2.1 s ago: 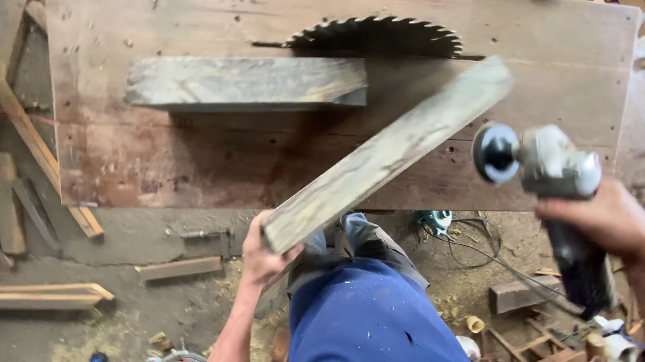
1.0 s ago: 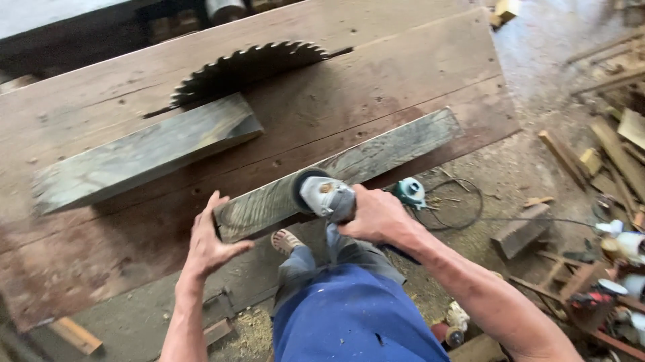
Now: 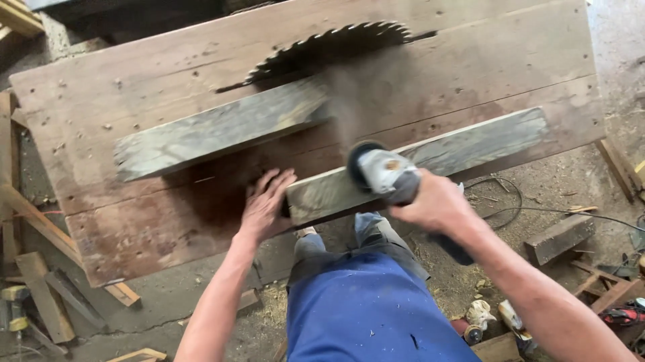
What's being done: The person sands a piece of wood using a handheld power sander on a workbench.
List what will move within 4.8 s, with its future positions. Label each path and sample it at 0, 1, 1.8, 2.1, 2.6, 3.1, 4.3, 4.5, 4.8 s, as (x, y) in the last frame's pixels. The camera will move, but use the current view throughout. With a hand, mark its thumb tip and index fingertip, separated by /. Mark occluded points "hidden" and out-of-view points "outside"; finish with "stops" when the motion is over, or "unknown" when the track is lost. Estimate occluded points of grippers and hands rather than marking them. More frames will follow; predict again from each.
angle grinder sander: (401, 188) (556, 184) (364, 216) (412, 208) (394, 212) (365, 214) (458, 183) (378, 190) (322, 217)
right hand: (381, 216)/(406, 191) (535, 183)/(546, 179) (351, 239)/(382, 217) (379, 222)/(404, 207) (364, 234)/(388, 218) (346, 238)/(379, 218) (431, 203)/(452, 188) (358, 220)/(387, 199) (319, 244)/(349, 217)

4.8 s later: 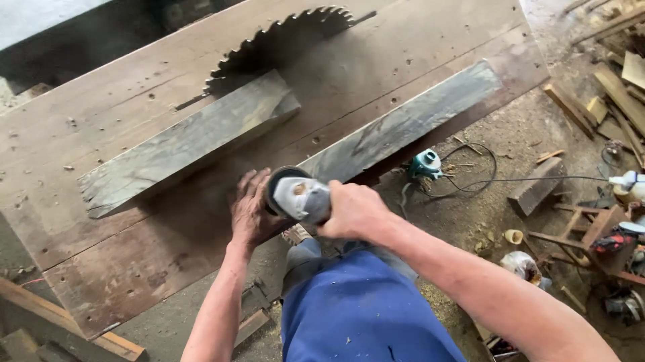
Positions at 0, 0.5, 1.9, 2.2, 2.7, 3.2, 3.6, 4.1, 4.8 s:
angle grinder sander: (312, 204) (514, 137) (356, 220) (379, 209) (456, 162) (536, 137) (498, 179) (342, 186) (438, 58)
long grey wooden beam: (388, 136) (386, 138) (394, 126) (400, 125) (394, 130) (398, 125) (371, 96) (361, 104) (354, 115)
left hand: (295, 220)/(272, 177) (296, 212)/(269, 174) (293, 161)/(284, 176) (301, 164)/(296, 172) (300, 168)/(296, 175) (325, 214)/(313, 153) (301, 195)/(294, 161) (306, 212)/(262, 186) (298, 212)/(264, 185)
right hand: (315, 229)/(338, 199) (490, 147)/(497, 146) (355, 239)/(366, 213) (374, 228)/(391, 205) (439, 179)/(462, 167) (517, 146)/(521, 133) (478, 197)/(484, 183) (347, 219)/(358, 186) (424, 89)/(434, 76)

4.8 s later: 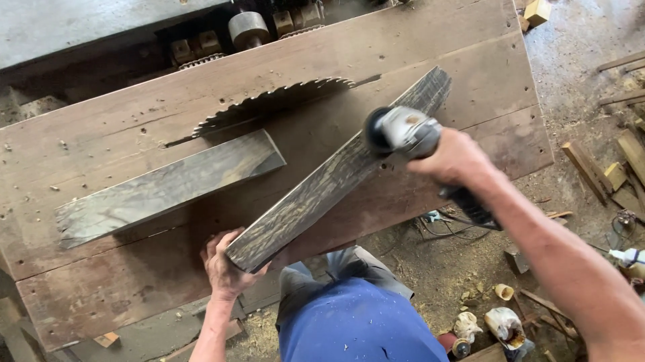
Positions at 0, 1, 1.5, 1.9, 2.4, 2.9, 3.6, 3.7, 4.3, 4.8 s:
angle grinder sander: (423, 146) (423, 130) (326, 211) (262, 273) (355, 220) (357, 219) (185, 307) (166, 315) (220, 282) (327, 220)
long grey wooden beam: (341, 173) (340, 172) (348, 161) (336, 180) (261, 234) (268, 230) (265, 231) (264, 232) (260, 235) (261, 240)
left hand: (268, 261)/(236, 233) (268, 261)/(236, 232) (270, 262)/(237, 228) (264, 271)/(233, 240) (190, 315)/(141, 285) (191, 314)/(151, 285) (196, 312)/(154, 278) (195, 312)/(155, 280) (192, 316)/(152, 284) (193, 314)/(154, 287)
right hand: (402, 176)/(419, 159) (415, 155)/(422, 144) (317, 245)/(342, 209) (257, 308)/(283, 265) (329, 250)/(353, 232) (338, 246)/(360, 225) (187, 341)/(213, 295) (175, 345)/(197, 300) (217, 315)/(242, 274) (308, 254)/(328, 235)

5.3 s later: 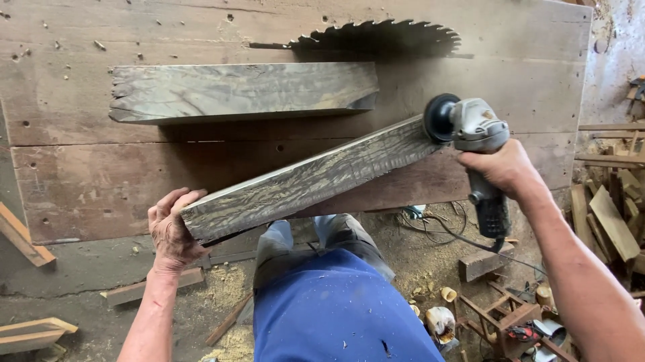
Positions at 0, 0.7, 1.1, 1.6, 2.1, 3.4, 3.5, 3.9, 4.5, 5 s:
angle grinder sander: (480, 151) (405, 172) (299, 194) (241, 225) (454, 178) (301, 226) (368, 208) (408, 188) (380, 211) (365, 210)
long grey wooden beam: (324, 174) (327, 173) (333, 168) (325, 176) (329, 174) (334, 167) (334, 168) (338, 161) (337, 160) (333, 157)
left hand: (221, 228)/(199, 194) (225, 232)/(198, 193) (230, 237)/(195, 192) (223, 247)/(193, 191) (230, 232)/(196, 194) stops
right hand: (459, 164)/(466, 157) (390, 191)/(402, 190) (282, 230)/(308, 195) (240, 262)/(271, 221) (430, 188)/(439, 179) (315, 258)/(327, 226) (357, 244)/(374, 221) (392, 213)/(411, 196) (366, 231)/(388, 213) (359, 234)/(382, 218)

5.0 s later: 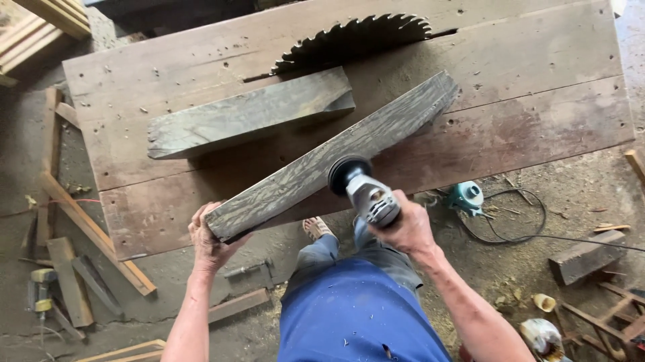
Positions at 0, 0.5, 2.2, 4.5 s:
angle grinder sander: (371, 199) (535, 208) outside (547, 324)
long grey wooden beam: (335, 156) (337, 153) (304, 112) (341, 151)
left hand: (252, 236)/(218, 206) (253, 246)/(217, 208) (321, 132)/(301, 108) (399, 199)/(407, 163)
right hand: (370, 223)/(389, 203) (514, 205)/(520, 204) outside (518, 337)/(528, 328)

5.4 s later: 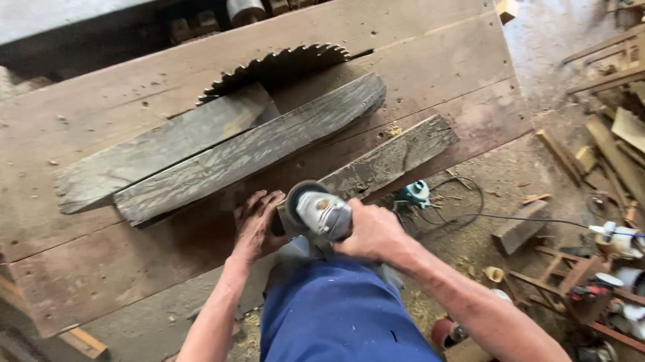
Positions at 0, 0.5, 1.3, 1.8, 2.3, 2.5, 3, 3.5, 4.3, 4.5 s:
angle grinder sander: (326, 216) (471, 155) (339, 216) (455, 175) (432, 168) (355, 185) (384, 178) (473, 157) (325, 216) (323, 249)
left hand: (287, 243)/(284, 195) (287, 242)/(285, 197) (289, 236)/(285, 192) (281, 233)/(284, 193) (284, 229)/(283, 192) (288, 232)/(282, 192) (287, 232)/(282, 191) (291, 226)/(282, 190) (302, 231)/(279, 183) (294, 228)/(281, 188)
right hand: (330, 250)/(353, 221) (444, 178)/(458, 168) (343, 249)/(364, 218) (431, 203)/(447, 193) (417, 189)/(423, 180) (345, 219)/(369, 194) (372, 210)/(392, 188) (451, 174)/(460, 168) (330, 249)/(354, 219) (337, 270)/(344, 245)

